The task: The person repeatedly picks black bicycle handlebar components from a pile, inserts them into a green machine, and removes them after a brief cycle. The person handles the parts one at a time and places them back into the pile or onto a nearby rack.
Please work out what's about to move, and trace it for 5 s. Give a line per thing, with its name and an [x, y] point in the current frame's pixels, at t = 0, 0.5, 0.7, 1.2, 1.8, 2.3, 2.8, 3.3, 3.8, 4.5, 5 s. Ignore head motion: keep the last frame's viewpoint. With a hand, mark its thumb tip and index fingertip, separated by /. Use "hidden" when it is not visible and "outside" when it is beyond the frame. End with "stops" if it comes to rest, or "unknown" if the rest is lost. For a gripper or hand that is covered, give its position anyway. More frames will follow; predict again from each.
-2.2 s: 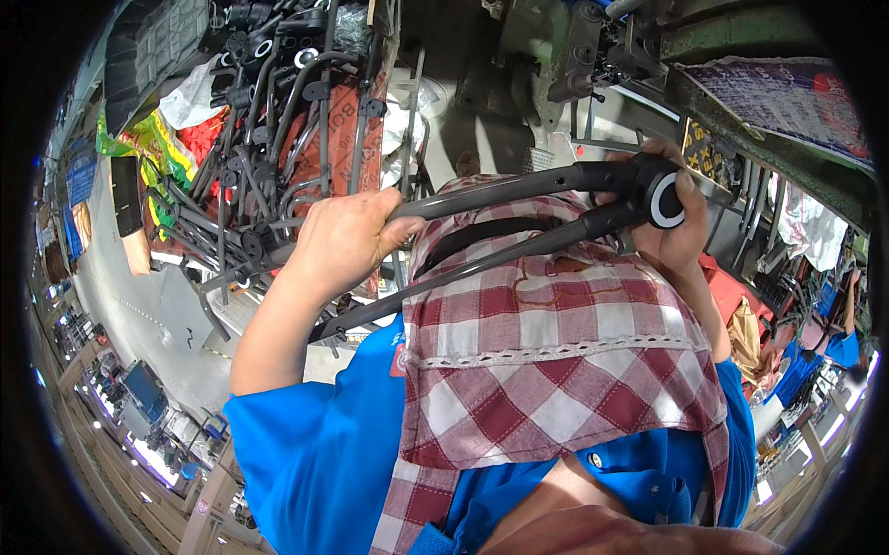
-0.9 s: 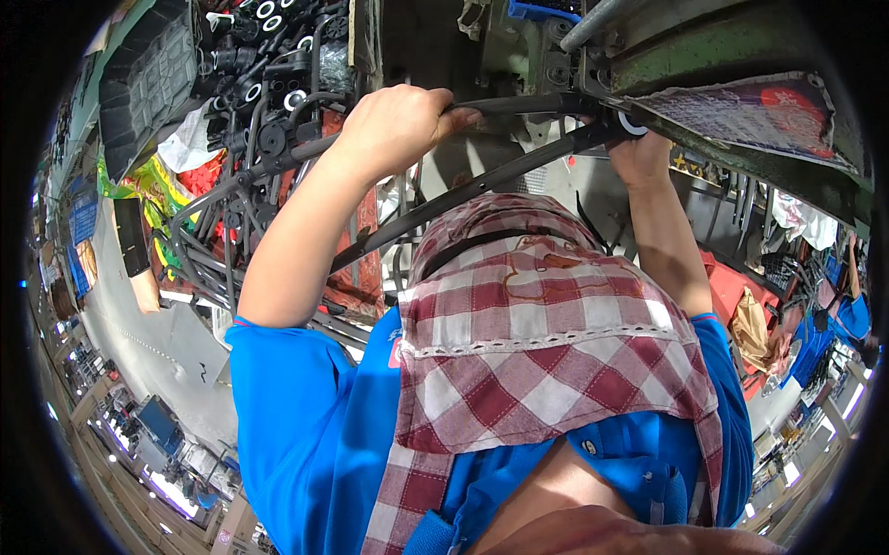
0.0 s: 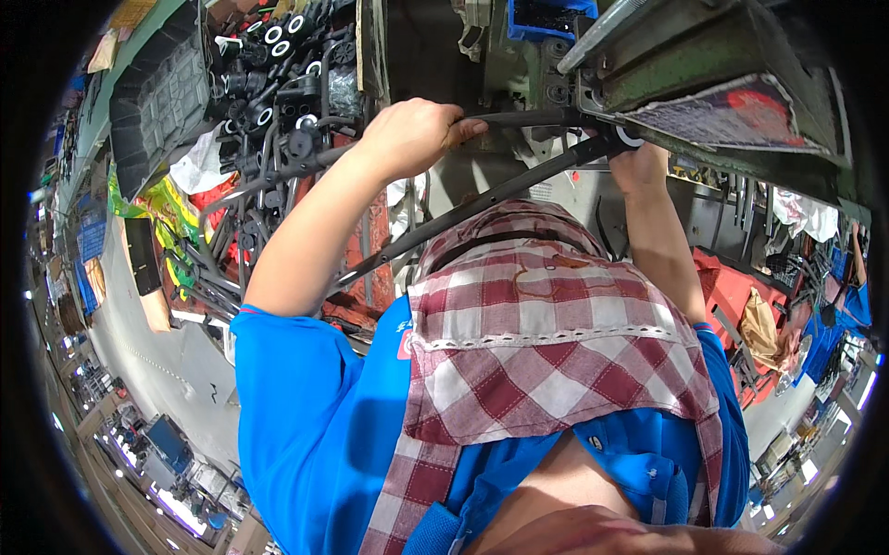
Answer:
black hinged tube frame with white ring: [424, 136] [420, 137] [423, 141] [417, 153] [436, 143] [427, 142] [416, 147] [417, 144] [402, 145] [423, 141] [419, 133]
left hand: [482, 129]/[447, 128] [488, 129]/[453, 137] [486, 132]/[459, 145] [503, 172]/[499, 119] [417, 183]/[447, 114] [380, 190]/[395, 132] [384, 193]/[395, 137] [380, 196]/[389, 138] [373, 195]/[359, 143] [391, 189]/[371, 137] [359, 187]/[362, 132]
right hand: [651, 104]/[624, 89] [638, 97]/[619, 87] [634, 96]/[614, 87] [631, 96]/[619, 90] [637, 108]/[626, 101] [632, 105]/[622, 99] [638, 102]/[622, 94] [633, 103]/[622, 95] [643, 102]/[626, 93] [610, 108]/[600, 104] [616, 113]/[611, 110]

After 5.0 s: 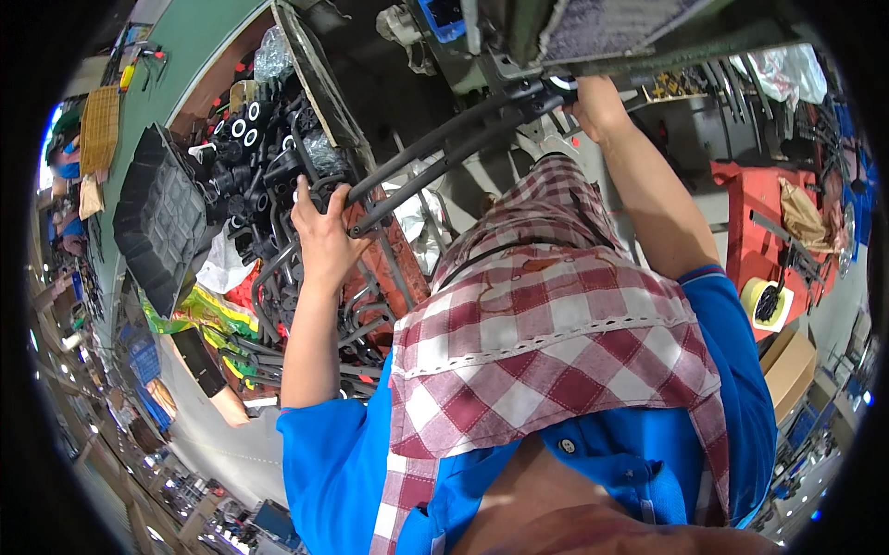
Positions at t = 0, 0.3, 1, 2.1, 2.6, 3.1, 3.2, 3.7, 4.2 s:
black hinged tube frame with white ring: [396, 165] [396, 168] [385, 182] [409, 238] [415, 221] [446, 180] [459, 180] [501, 190] [541, 201]
left hand: [366, 234]/[346, 184] [349, 240]/[347, 191] [331, 248]/[322, 213] [397, 265]/[384, 236] [399, 251]/[392, 216] [413, 212]/[419, 173] [420, 212]/[426, 172] [471, 222]/[457, 187] [519, 241]/[504, 207]
right hand: [567, 66]/[562, 65] [571, 55]/[558, 54] [599, 28]/[582, 29] outside [519, 6]/[528, 6] [507, 96]/[516, 93] [497, 103]/[508, 98] [638, 12]/[634, 13] [702, 30]/[712, 28]

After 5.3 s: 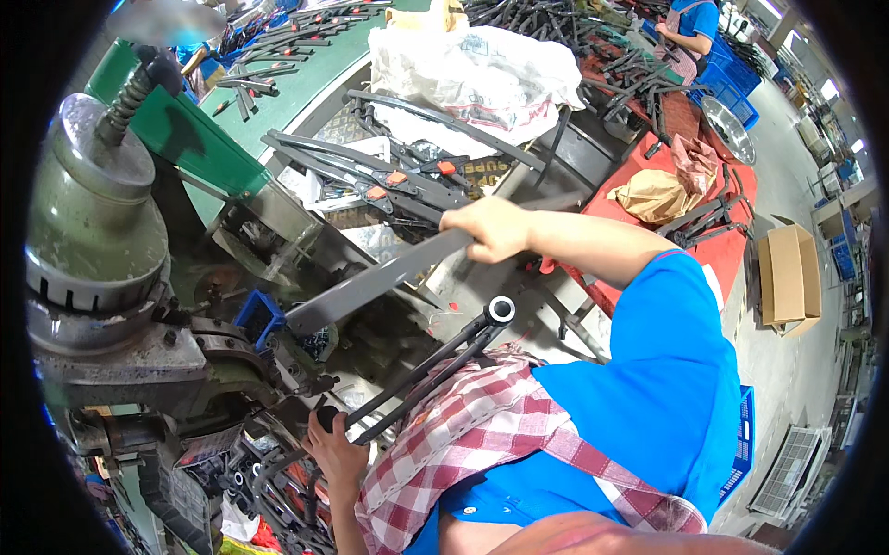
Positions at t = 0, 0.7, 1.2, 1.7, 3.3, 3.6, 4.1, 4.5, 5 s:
black hinged tube frame with white ring: [382, 398] [358, 438] [343, 451] [364, 461] [325, 516] [323, 495] [314, 409] [316, 387] [324, 387]
long curved flat black bar: [451, 239] [436, 298] [413, 306] [401, 307] [344, 385] [360, 383] [402, 330] [408, 313] [416, 318]
left hand: [361, 436]/[339, 415] [350, 476]/[311, 454] [332, 479]/[286, 462] [346, 492]/[305, 471] [335, 522]/[295, 514] [332, 502]/[295, 494] [316, 423]/[284, 401] [322, 406]/[291, 378] [328, 409]/[299, 373]
right hand: [462, 257]/[450, 231] [409, 370]/[407, 333] [382, 383]/[380, 350] [370, 383]/[367, 350] [359, 400]/[335, 369] [372, 398]/[359, 366] [406, 345]/[410, 318] [411, 330]/[420, 302] [419, 334]/[426, 307]

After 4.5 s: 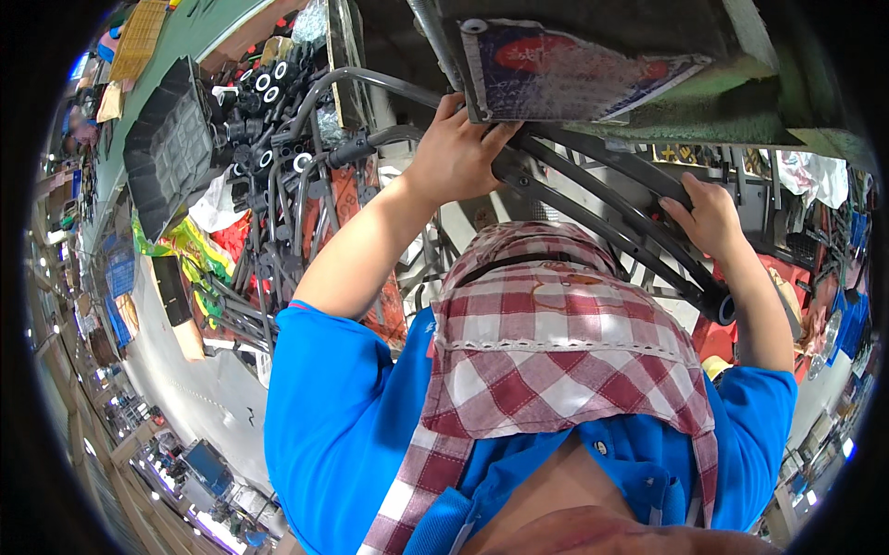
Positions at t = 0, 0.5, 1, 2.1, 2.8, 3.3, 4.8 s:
black hinged tube frame with white ring: [535, 150] [526, 153] [523, 149] [508, 137] [444, 179] [311, 330] [288, 371]
long curved flat black bar: [674, 190] [660, 194] [650, 205] [642, 218] [552, 205] [334, 288] hidden
left hand: [508, 170]/[522, 116] [496, 174]/[519, 116] [503, 167]/[518, 119] [456, 134]/[491, 100] [358, 189]/[326, 154] [379, 294]/[377, 279] [298, 329]/[262, 339]
right hand: [665, 204]/[688, 194] [651, 207]/[674, 196] [640, 266]/[652, 187] [642, 282]/[643, 206] [584, 277]/[576, 199] [437, 318]/[377, 263] [443, 277]/[443, 263]

